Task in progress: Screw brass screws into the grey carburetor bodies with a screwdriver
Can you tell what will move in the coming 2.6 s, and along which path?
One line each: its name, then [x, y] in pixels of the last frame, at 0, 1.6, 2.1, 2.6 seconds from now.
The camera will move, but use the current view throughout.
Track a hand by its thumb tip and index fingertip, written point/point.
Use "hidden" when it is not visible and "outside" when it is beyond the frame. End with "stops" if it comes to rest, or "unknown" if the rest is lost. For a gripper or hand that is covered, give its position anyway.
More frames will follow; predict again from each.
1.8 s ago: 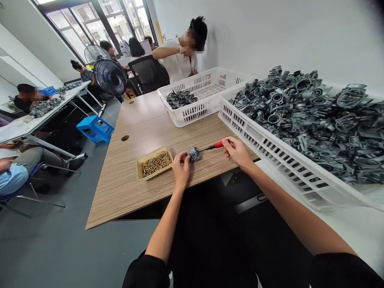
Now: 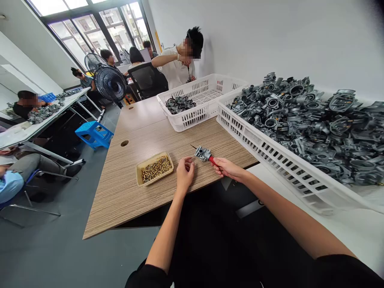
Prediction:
red-handled screwdriver: [210, 158] hidden hidden outside

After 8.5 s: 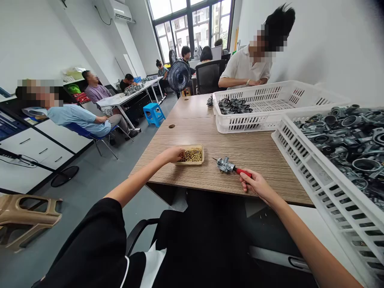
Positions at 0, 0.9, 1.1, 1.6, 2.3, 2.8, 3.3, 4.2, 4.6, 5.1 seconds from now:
red-handled screwdriver: [237, 170] [238, 170] [238, 170] [238, 170] [238, 171] [238, 171] [239, 170] [242, 169] [260, 161] [254, 167]
left hand: [179, 158]/[183, 158] [183, 152]/[184, 152] [182, 151]/[186, 149] [185, 152]/[187, 152] [186, 152]/[188, 153] [208, 157]/[209, 158] [222, 164]/[223, 165] [228, 168]/[228, 167] [228, 171]/[226, 168] [227, 171]/[226, 169]
right hand: [240, 173]/[238, 172] [240, 173]/[238, 172] [240, 173]/[238, 172] [240, 172]/[238, 172] [240, 173]/[239, 173] [240, 173]/[240, 174] [241, 173]/[239, 174] [244, 171]/[242, 172] [265, 158]/[264, 161] [258, 170]/[253, 167]

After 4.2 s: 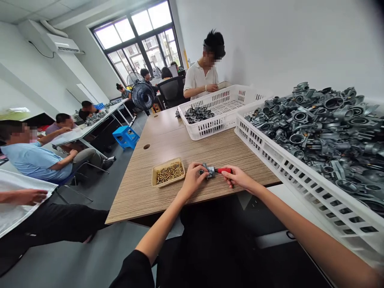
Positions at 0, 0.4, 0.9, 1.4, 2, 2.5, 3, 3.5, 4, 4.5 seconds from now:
red-handled screwdriver: [219, 170] [229, 159] [224, 168] [222, 167] [223, 173] stops
right hand: [221, 172]/[221, 172] [231, 156]/[232, 158] [227, 170]/[224, 167] [223, 167]/[224, 168] [224, 174]/[223, 167] [226, 178]/[228, 177] [223, 177]/[226, 177] [225, 179]/[227, 176] [224, 179]/[229, 176] [226, 177]/[233, 176]

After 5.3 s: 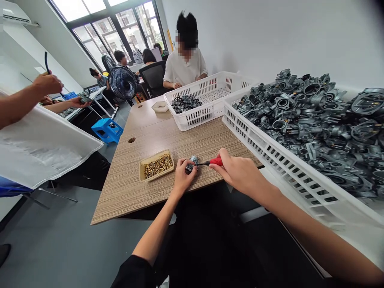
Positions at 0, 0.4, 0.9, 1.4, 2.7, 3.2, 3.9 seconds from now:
right hand: [213, 165]/[219, 161] [213, 166]/[217, 163] [215, 165]/[219, 161] [213, 167]/[216, 164] [213, 167]/[219, 165] [212, 171]/[214, 169] [213, 169]/[217, 167]

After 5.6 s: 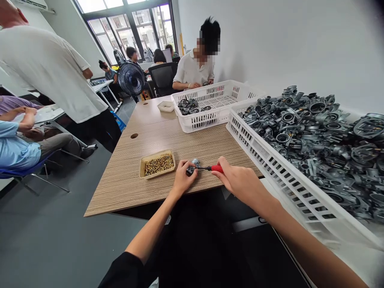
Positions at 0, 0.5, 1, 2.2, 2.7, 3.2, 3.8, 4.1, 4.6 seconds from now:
red-handled screwdriver: [211, 168] [211, 169] [212, 167] [210, 171] [213, 167] [221, 159] [220, 162] [222, 160] [208, 170]
left hand: [196, 169]/[195, 167] [195, 170]/[195, 167] [195, 169]/[195, 167] [195, 169]/[195, 168] [195, 169]/[195, 167] [194, 168]/[192, 158] stops
right hand: [215, 173]/[220, 170] [215, 173]/[216, 169] [217, 170]/[222, 168] [214, 174]/[218, 172] [218, 167]/[224, 168] [228, 153]/[232, 159] [223, 159]/[228, 164] [225, 157]/[228, 161] [209, 173]/[214, 176]

